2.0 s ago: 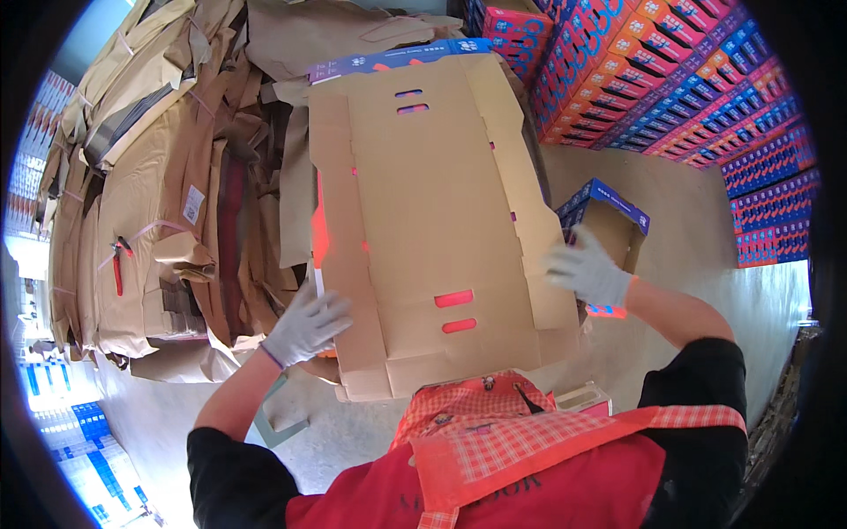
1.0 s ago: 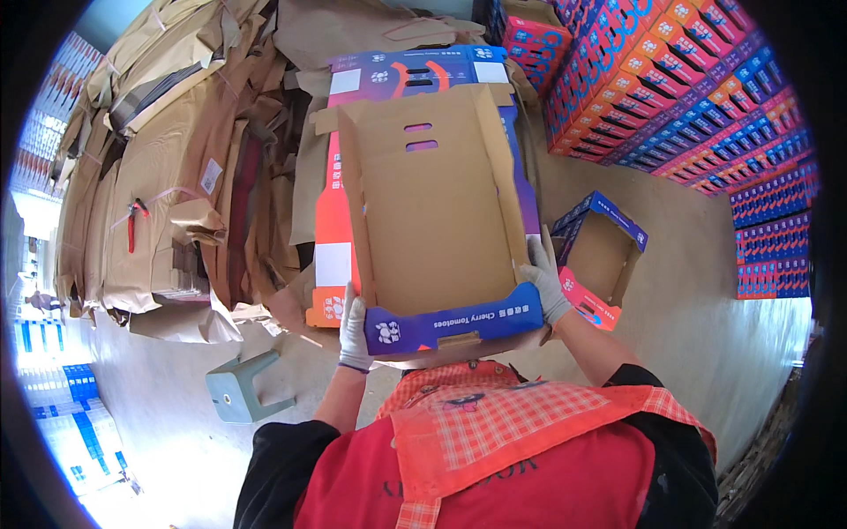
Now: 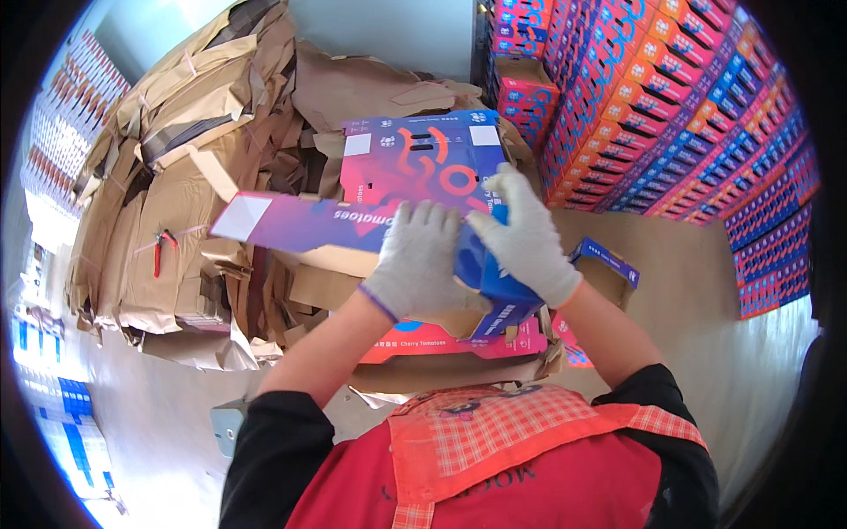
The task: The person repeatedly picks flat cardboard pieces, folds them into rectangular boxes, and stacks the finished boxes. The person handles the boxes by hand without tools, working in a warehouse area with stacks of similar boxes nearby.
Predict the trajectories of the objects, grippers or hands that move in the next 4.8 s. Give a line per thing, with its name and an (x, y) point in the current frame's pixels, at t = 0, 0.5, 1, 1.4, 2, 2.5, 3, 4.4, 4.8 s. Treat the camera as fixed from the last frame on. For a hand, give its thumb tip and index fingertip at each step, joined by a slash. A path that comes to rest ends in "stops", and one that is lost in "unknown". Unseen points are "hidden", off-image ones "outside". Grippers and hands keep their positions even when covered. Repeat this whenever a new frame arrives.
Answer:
cherry tomato cardboard box: (377, 258) (383, 266) (412, 240) (481, 217) (476, 208) (449, 213) (452, 292) (478, 265) (414, 265)
left hand: (484, 302)/(453, 219) (494, 312)/(461, 227) (405, 368)/(404, 305) (488, 346)/(493, 275) (544, 342)/(494, 254) (504, 343)/(451, 266) (350, 300)/(365, 279) (385, 318)/(383, 296) (482, 352)/(486, 350)
right hand: (476, 215)/(493, 185) (474, 213)/(493, 211) (484, 217)/(486, 161) (515, 261)/(515, 260) (489, 277)/(505, 265) (423, 145)/(423, 143) (540, 300)/(531, 292) (547, 294)/(541, 266) (462, 265)/(448, 213)

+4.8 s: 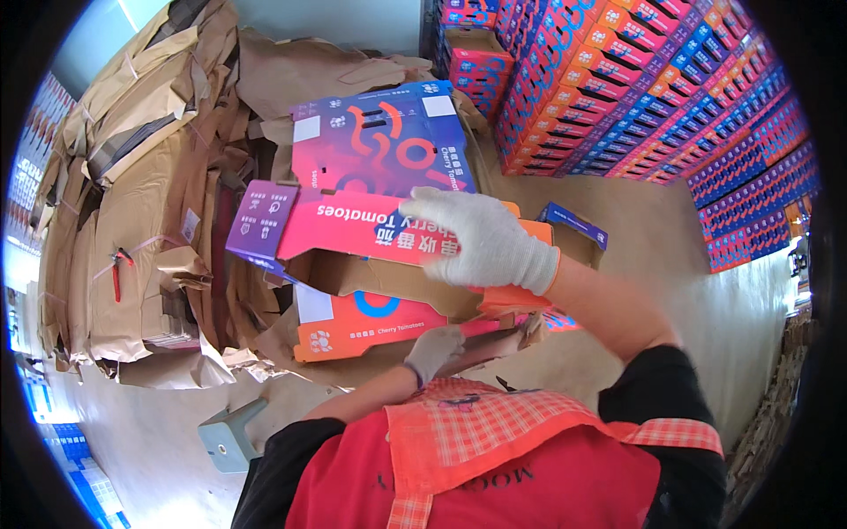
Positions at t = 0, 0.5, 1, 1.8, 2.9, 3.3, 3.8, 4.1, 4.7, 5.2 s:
cherry tomato cardboard box: (384, 251) (390, 243) (402, 246) (489, 204) (377, 221) (487, 228) (590, 268) (580, 266) (581, 253) (581, 253)
stack of flat printed cardboard: (390, 165) (390, 165) (390, 165) (390, 165) (390, 165) (390, 165) (390, 165) (390, 165) (390, 165) (387, 211)
left hand: (462, 330)/(465, 327) (477, 297)/(455, 215) (471, 263)/(442, 186) (493, 327)/(503, 264) (292, 320)/(282, 292) (422, 392)/(433, 375) (542, 357)/(543, 347) (541, 353)/(546, 335) (447, 333)/(454, 301) (265, 268)/(282, 265)
right hand: (435, 246)/(414, 192) (496, 217)/(503, 212) (440, 198)/(448, 188) (539, 210)/(530, 200) (359, 315)/(352, 261) (462, 318)/(469, 278) (583, 333)/(586, 306) (573, 330)/(571, 305) (523, 313)/(521, 292) (466, 247)/(476, 245)

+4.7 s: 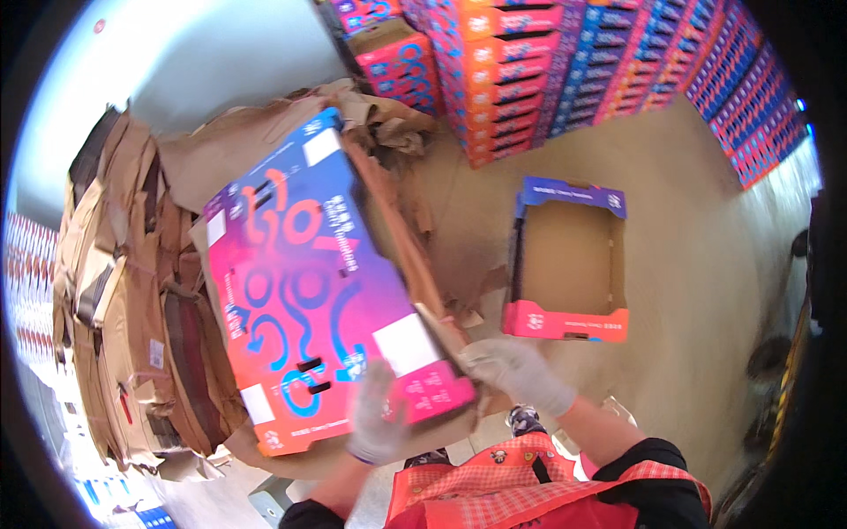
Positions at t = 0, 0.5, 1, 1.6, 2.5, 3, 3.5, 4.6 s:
cherry tomato cardboard box: hidden hidden hidden hidden (300, 239) (347, 265) (355, 270) (339, 308)
stack of flat printed cardboard: (304, 284) (325, 284) (328, 286) (333, 282) (372, 246) (367, 268) (357, 276) (318, 228)
left hand: (401, 404)/(392, 376) (243, 363)/(259, 352) (253, 360)/(262, 350) (247, 357)/(265, 347) (255, 230)/(267, 230) (316, 361)/(305, 337) (297, 354)/(292, 359) (316, 354)/(302, 341)
right hand: (477, 372)/(474, 343) (400, 304)/(421, 290) (435, 300)/(444, 297) (440, 279)/(447, 278) (353, 350)/(345, 340) (461, 364)/(456, 352) (472, 229)/(458, 243) (408, 327)/(416, 296)

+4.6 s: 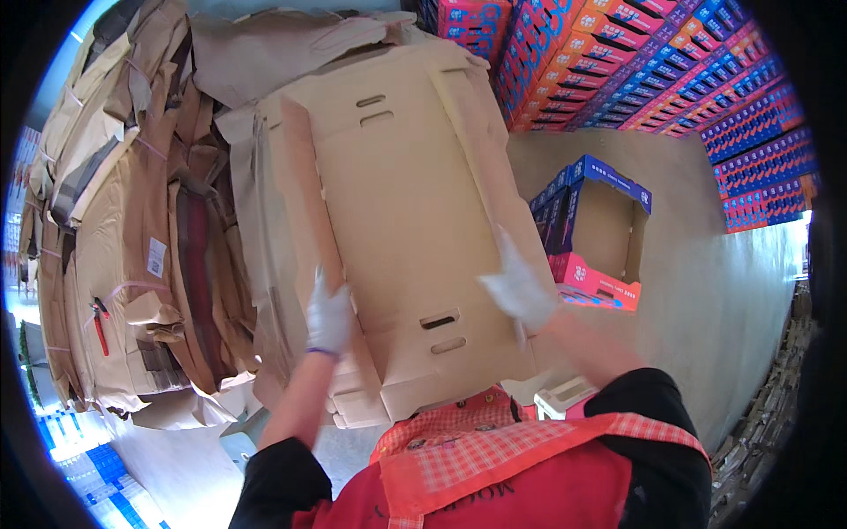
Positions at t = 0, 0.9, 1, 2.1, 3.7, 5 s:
cherry tomato cardboard box: (404, 231) (404, 300) (406, 301) (340, 289) (382, 223) (424, 215)
left hand: (354, 283)/(333, 265) (378, 420)/(381, 401) (385, 439)/(400, 410) (443, 353)/(443, 325) (351, 420)/(280, 372) (496, 384)/(423, 298)
right hand: (481, 265)/(490, 236) (491, 417)/(480, 401) (488, 436)/(476, 420) (367, 327)/(350, 258) (471, 227)/(457, 224) (370, 97)/(372, 112)

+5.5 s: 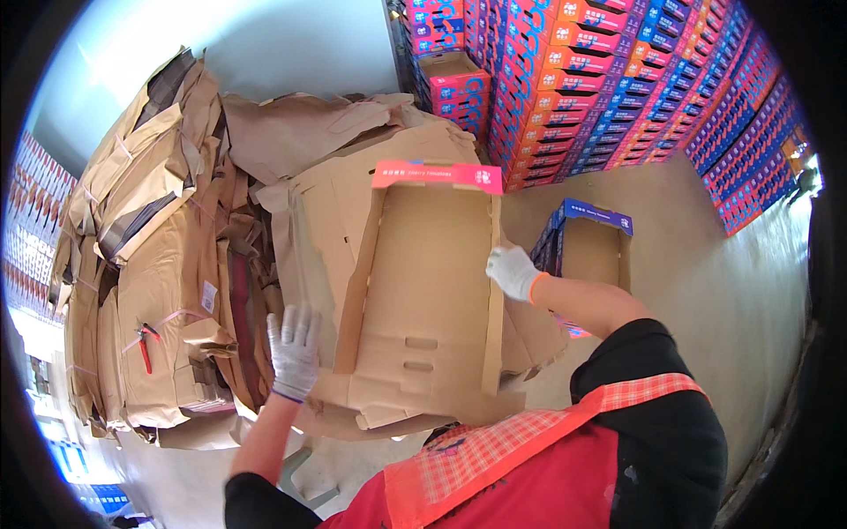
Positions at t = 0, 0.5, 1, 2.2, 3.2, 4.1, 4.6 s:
cherry tomato cardboard box: (426, 284) (441, 286) (431, 296) (394, 295) (423, 298) (440, 319) (424, 305)
left hand: (316, 344)/(320, 320) (392, 350)/(386, 328) (366, 378)/(361, 346) (476, 398)/(459, 362) (506, 323)/(485, 248) (477, 333)/(482, 260) (465, 318)/(464, 248)
right hand: (494, 285)/(490, 283) (498, 307)/(510, 295) (508, 360)/(491, 314) (430, 288)/(436, 253) (533, 461)/(523, 449) (534, 507)/(523, 490) outside

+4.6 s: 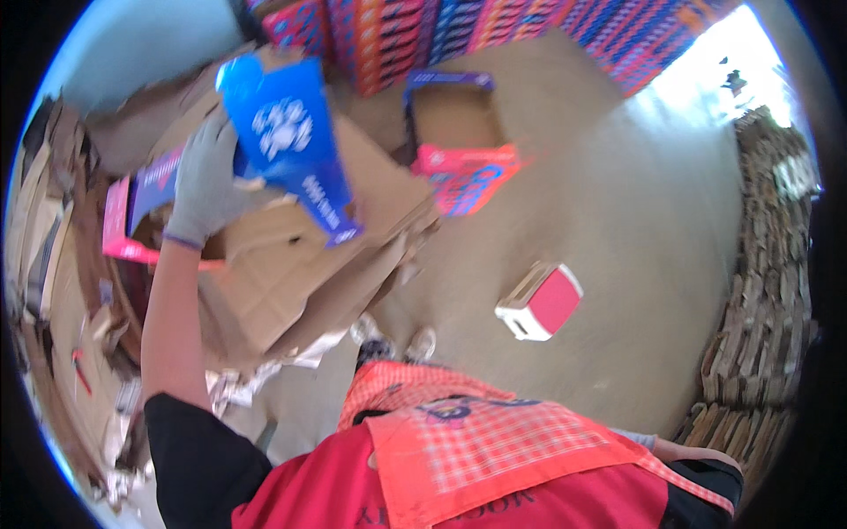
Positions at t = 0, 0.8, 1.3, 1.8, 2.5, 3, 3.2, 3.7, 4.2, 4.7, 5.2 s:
left hand: (273, 187)/(243, 117) (298, 178)/(269, 116) (303, 179)/(270, 116) (302, 181)/(269, 116) (303, 185)/(270, 119) (301, 186)/(267, 115) (300, 185)/(268, 118) (306, 186)/(272, 121) (320, 189)/(276, 121) (321, 197)/(282, 130) (323, 184)/(278, 121)
right hand: (569, 444)/(555, 441) (509, 442)/(502, 431) (492, 443)/(486, 432) (485, 435)/(479, 423) (475, 430)/(468, 419) (466, 432)/(458, 421) (465, 443)/(457, 433) (465, 442)/(456, 433) (364, 211)/(348, 180) (321, 86)/(349, 94) (291, 95)/(299, 94)

